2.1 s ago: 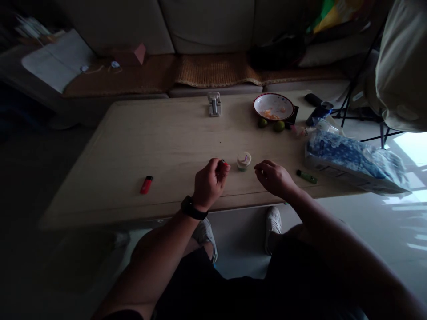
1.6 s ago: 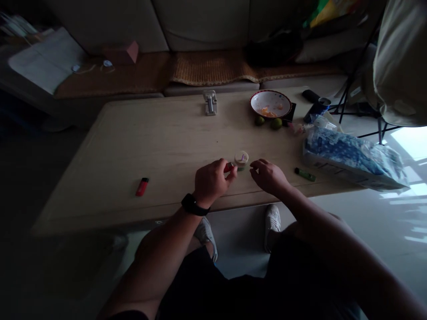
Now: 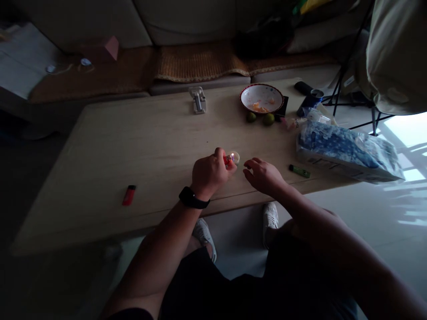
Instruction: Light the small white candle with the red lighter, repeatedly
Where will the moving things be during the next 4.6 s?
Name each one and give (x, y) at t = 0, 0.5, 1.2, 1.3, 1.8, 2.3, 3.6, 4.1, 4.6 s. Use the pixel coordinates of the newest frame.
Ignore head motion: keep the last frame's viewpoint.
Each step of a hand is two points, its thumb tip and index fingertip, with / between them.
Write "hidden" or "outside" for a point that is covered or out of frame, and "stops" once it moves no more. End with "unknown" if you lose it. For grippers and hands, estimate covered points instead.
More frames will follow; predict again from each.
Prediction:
red lighter: (227, 160) (227, 159) (200, 159) (197, 162) (201, 177) (204, 177) (211, 168) (215, 168) (216, 168)
left hand: (230, 160)/(223, 157) (231, 160)/(223, 158) (204, 162)/(199, 159) (203, 164)/(196, 162) (206, 180)/(200, 179) (208, 180)/(202, 181) (220, 170)/(213, 169) (224, 170)/(216, 169) (225, 170)/(218, 170)
right hand: (245, 170)/(244, 167) (246, 170)/(244, 168) (248, 170)/(247, 168) (247, 172)/(247, 171) (242, 184)/(246, 185) (242, 185)/(245, 185) (253, 171)/(254, 173) (262, 169)/(263, 170) (267, 167)/(267, 169)

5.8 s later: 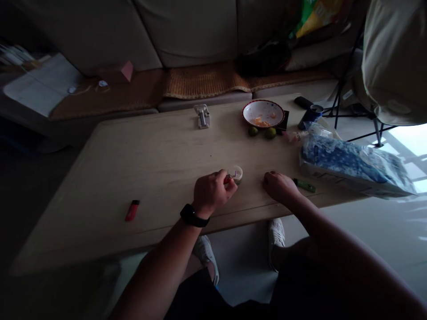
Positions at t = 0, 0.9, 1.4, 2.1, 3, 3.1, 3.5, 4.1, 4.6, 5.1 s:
red lighter: (228, 179) (229, 175) (230, 175) (227, 177) (218, 186) (216, 186) (216, 186) (219, 186) (224, 181) (218, 177)
left hand: (231, 180)/(226, 182) (232, 176)/(227, 178) (232, 176)/(227, 178) (232, 181)/(226, 179) (221, 189)/(218, 187) (221, 189)/(217, 188) (221, 190)/(217, 189) (228, 189)/(221, 188) (232, 182)/(223, 186) (219, 173)/(229, 174)

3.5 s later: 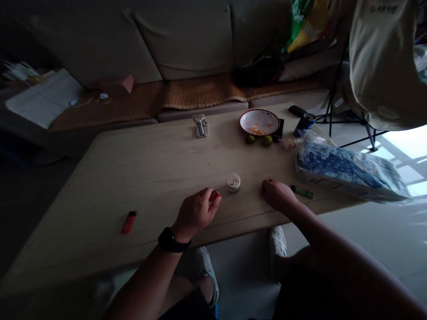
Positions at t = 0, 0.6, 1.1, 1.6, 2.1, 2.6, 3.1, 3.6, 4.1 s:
red lighter: (214, 195) (217, 194) (222, 189) (216, 185) (215, 189) (219, 184) (221, 185) (225, 183) (226, 182)
left hand: (220, 199)/(215, 198) (226, 198)/(219, 196) (230, 191)/(221, 195) (217, 182)/(227, 183) (211, 181)/(221, 192) (225, 186)/(219, 188) (225, 187)/(222, 188) (227, 185)/(225, 186) (229, 183)/(225, 184)

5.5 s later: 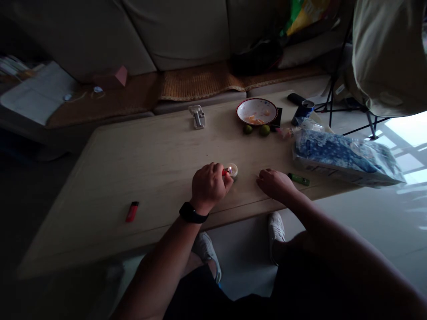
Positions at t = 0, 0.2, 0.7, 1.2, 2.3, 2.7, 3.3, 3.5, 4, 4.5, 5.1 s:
red lighter: (225, 172) (225, 172) (222, 171) (224, 172) (225, 171) (223, 171) (225, 170) (226, 170) (225, 170) (225, 171) (204, 172)
left hand: (226, 174)/(223, 175) (227, 174)/(224, 175) (228, 173)/(220, 174) (226, 174)/(222, 176) (228, 173)/(224, 174) (228, 173)/(222, 175) (228, 174)/(223, 174) (229, 174)/(224, 174) (229, 175)/(223, 175) (228, 175)/(223, 175) (206, 175)/(204, 176)

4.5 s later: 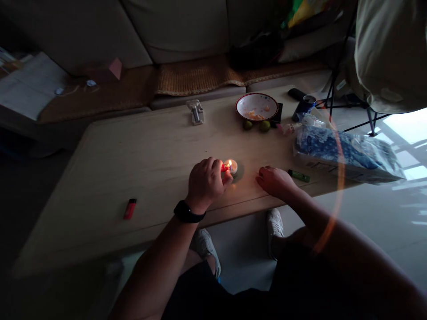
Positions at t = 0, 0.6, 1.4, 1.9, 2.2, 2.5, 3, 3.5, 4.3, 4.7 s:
red lighter: (224, 167) (203, 169) (193, 176) (194, 176) (196, 176) (196, 176) (196, 176) (198, 176) (217, 173) (225, 170)
left hand: (228, 172)/(222, 171) (205, 172)/(203, 173) (200, 179)/(195, 178) (202, 179)/(197, 179) (202, 179)/(197, 179) (202, 178)/(198, 179) (203, 179)/(198, 179) (205, 179)/(200, 178) (228, 179)/(224, 171) (237, 176)/(231, 168)
right hand: (258, 176)/(261, 177) (258, 177)/(261, 177) (257, 176)/(260, 177) (257, 177)/(260, 178) (257, 177)/(260, 178) (257, 177)/(260, 178) (257, 177)/(261, 178) (259, 177)/(261, 178) (254, 184)/(252, 177) (263, 177)/(262, 176)

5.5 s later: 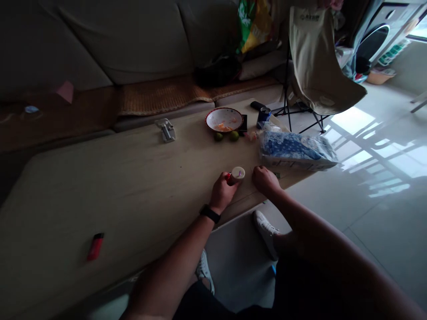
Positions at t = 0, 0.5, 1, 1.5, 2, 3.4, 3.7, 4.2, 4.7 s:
red lighter: (230, 179) (225, 178) (232, 179) (233, 174) (233, 173) (231, 169) (232, 174) stops
left hand: (240, 182)/(233, 180) (231, 178)/(228, 180) (236, 179)/(230, 181) (237, 176)/(231, 178) (236, 176)/(230, 177) (236, 172)/(231, 172) (239, 177)/(231, 179) stops
right hand: (255, 173)/(255, 175) (257, 175)/(258, 176) (252, 178)/(254, 180) (249, 182)/(250, 175) (250, 186)/(250, 179) stops

